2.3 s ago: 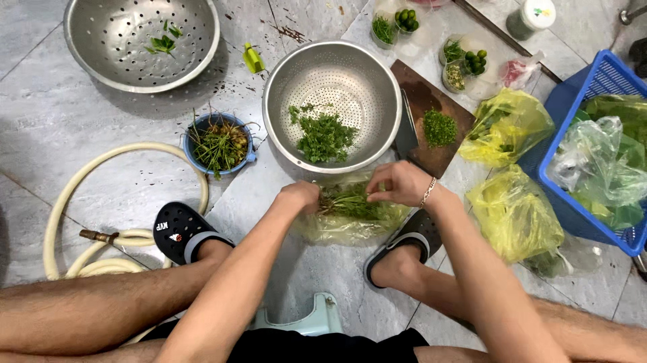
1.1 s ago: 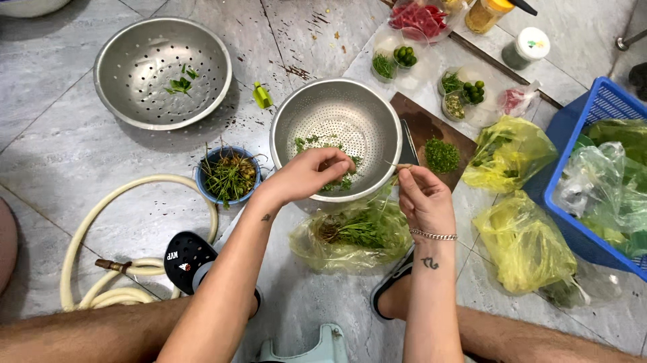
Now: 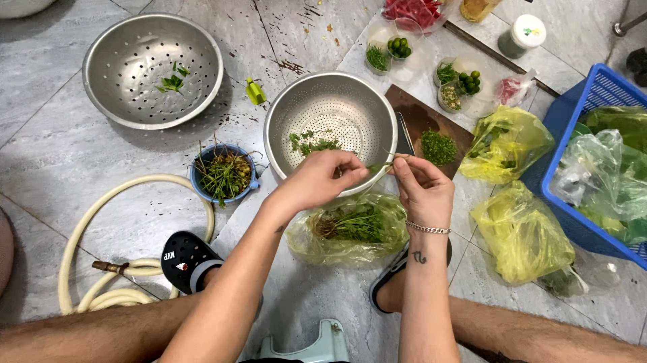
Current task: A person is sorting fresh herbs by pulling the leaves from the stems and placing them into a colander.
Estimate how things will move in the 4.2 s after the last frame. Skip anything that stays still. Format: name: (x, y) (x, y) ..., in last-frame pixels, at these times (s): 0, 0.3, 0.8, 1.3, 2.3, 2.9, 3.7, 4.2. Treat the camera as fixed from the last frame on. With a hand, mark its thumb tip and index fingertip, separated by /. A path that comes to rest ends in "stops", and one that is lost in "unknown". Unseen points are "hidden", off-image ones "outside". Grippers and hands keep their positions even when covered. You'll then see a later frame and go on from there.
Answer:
short cilantro sprig: (388, 163) (387, 164) (407, 158) (386, 165) (397, 160) (407, 159) (385, 169) (383, 176)
left hand: (365, 174)/(366, 177) (369, 182)/(368, 184) (360, 149)/(364, 145) (344, 136)/(353, 139) (371, 180)/(372, 179) (360, 161)/(363, 157) (374, 167)/(377, 170) (375, 178)/(377, 174)
right hand: (397, 159)/(403, 155) (395, 156)/(400, 153) (429, 159)/(429, 155) (404, 163)/(401, 159) (412, 163)/(408, 157) (426, 161)/(426, 157) (389, 168)/(389, 163) (386, 173)/(384, 168)

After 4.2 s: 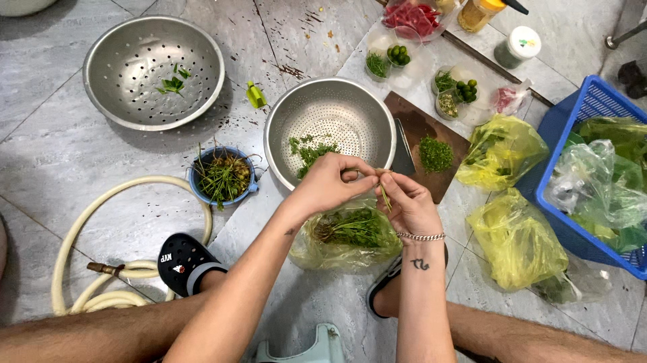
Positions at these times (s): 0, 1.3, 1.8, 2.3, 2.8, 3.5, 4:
short cilantro sprig: (382, 182) (338, 167) (229, 156) hidden hidden hidden hidden
left hand: (375, 183)/(376, 180) (319, 150)/(310, 142) (325, 175)/(329, 159) (327, 178)/(329, 162) (337, 168)/(342, 159) (336, 149)/(342, 146) (348, 169)/(359, 164)
right hand: (384, 179)/(383, 174) (337, 166)/(337, 159) (229, 163)/(230, 158) (277, 160)/(282, 161) (352, 244)/(354, 225) (361, 227)/(360, 224) (397, 206)/(408, 194)

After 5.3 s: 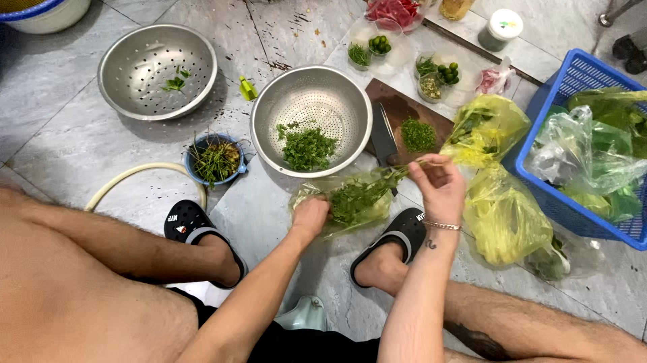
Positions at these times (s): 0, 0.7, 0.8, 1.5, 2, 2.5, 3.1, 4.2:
long cilantro sprig with root: (389, 177) (371, 139) (362, 135) (324, 149) (327, 136) (330, 122) (335, 116) (342, 118)
clear yellowish plastic bag of herbs: (344, 204) (339, 211) (329, 210) (313, 199) stops
left hand: (330, 217)/(327, 215) (324, 217)/(328, 210) (312, 201)/(317, 194) (267, 117)/(273, 115) (264, 94)/(268, 94) (316, 135)/(318, 141) (323, 128)/(324, 125) (322, 123)/(327, 122)
right hand: (407, 164)/(419, 157) (396, 126)/(408, 126) (386, 122)/(397, 122) (339, 132)/(348, 132) (349, 125)/(365, 128) (345, 112)/(366, 119) (360, 112)/(374, 124) (371, 118)/(386, 132)

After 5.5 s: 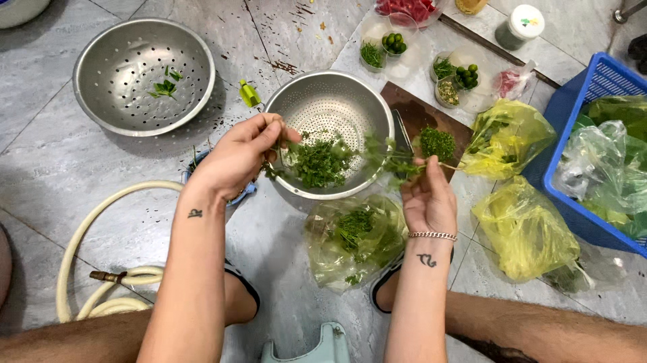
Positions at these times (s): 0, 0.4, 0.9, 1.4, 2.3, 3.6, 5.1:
long cilantro sprig with root: (409, 166) (404, 174) (394, 182) (384, 187) (377, 200) (407, 183) (388, 181)
handful of cilantro leaves: (277, 161) (278, 175) (318, 169) (301, 211) (298, 200) (303, 160) (312, 172)
left hand: (278, 124)/(290, 131) (285, 122)/(296, 128) (334, 154)/(337, 152) (355, 185)/(356, 193) (346, 176)/(349, 176) (294, 122)/(307, 128) (315, 139)/(330, 145)
right hand: (435, 160)/(430, 165) (417, 163)/(409, 158) (402, 167)/(392, 163) (387, 171)/(375, 172) (372, 179)/(372, 191) (417, 162)/(400, 161) (401, 158)/(396, 155)

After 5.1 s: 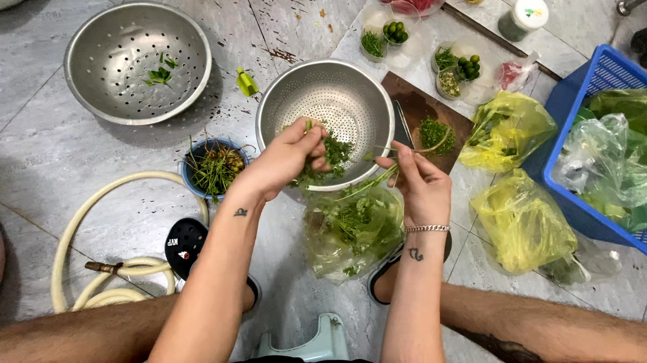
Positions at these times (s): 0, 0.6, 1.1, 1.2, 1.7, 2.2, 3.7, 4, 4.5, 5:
long cilantro sprig with root: (388, 173) (383, 175) (381, 173) (379, 173) (377, 169) (377, 174) (382, 171) (378, 168) (382, 166) (378, 162)
handful of cilantro leaves: (311, 163) (331, 173) (323, 160) (321, 157) (307, 183) (315, 155) (312, 161) (342, 160) (348, 164) (350, 167)
left hand: (315, 129)/(330, 136) (352, 193)/(351, 186) (341, 173)/(343, 173) (338, 170)/(341, 170) (340, 170)/(339, 177) (335, 131)/(328, 154) (313, 120)/(325, 132) (360, 167)/(359, 170) (368, 169)/(370, 166) (370, 168)/(364, 169)
right hand: (402, 150)/(397, 147) (391, 150)/(390, 145) (385, 157)/(386, 157) (379, 160)/(380, 159) (377, 171)/(385, 160) (377, 170)/(384, 160) (388, 155)/(392, 161) (379, 155)/(386, 163) (382, 149)/(376, 159) (374, 153)/(371, 160)

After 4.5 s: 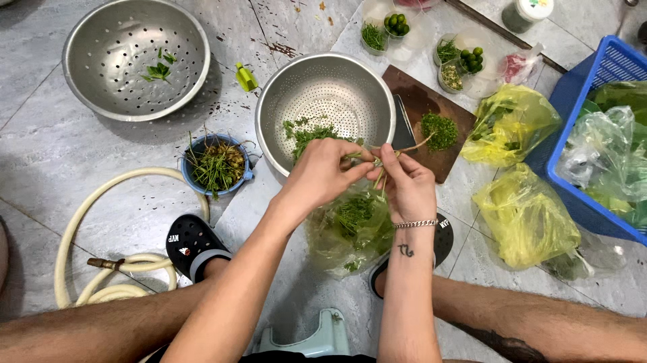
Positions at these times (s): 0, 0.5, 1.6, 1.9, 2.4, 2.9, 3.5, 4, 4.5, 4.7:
long cilantro sprig with root: (382, 161) (378, 157) (410, 152) (407, 152) (390, 152) (242, 157) hidden hidden hidden hidden
handful of cilantro leaves: (349, 159) (350, 162) (312, 146) (315, 143) (322, 147) stops
left hand: (368, 164)/(370, 161) (370, 163)/(364, 164) (297, 119)/(314, 111) (295, 118)/(311, 107) (272, 108)/(280, 110) (302, 216)/(298, 232) (344, 215)/(348, 216) (333, 230)/(322, 217) (317, 218)/(320, 209) (320, 214)/(318, 207)
right hand: (382, 144)/(377, 154) (374, 147)/(371, 155) (421, 143)/(414, 143) (417, 145)/(411, 145) (395, 146)/(390, 147) (243, 148)/(247, 149) (365, 205)/(366, 206) (362, 224)/(364, 221) (345, 227)/(347, 221) (360, 229)/(365, 222)

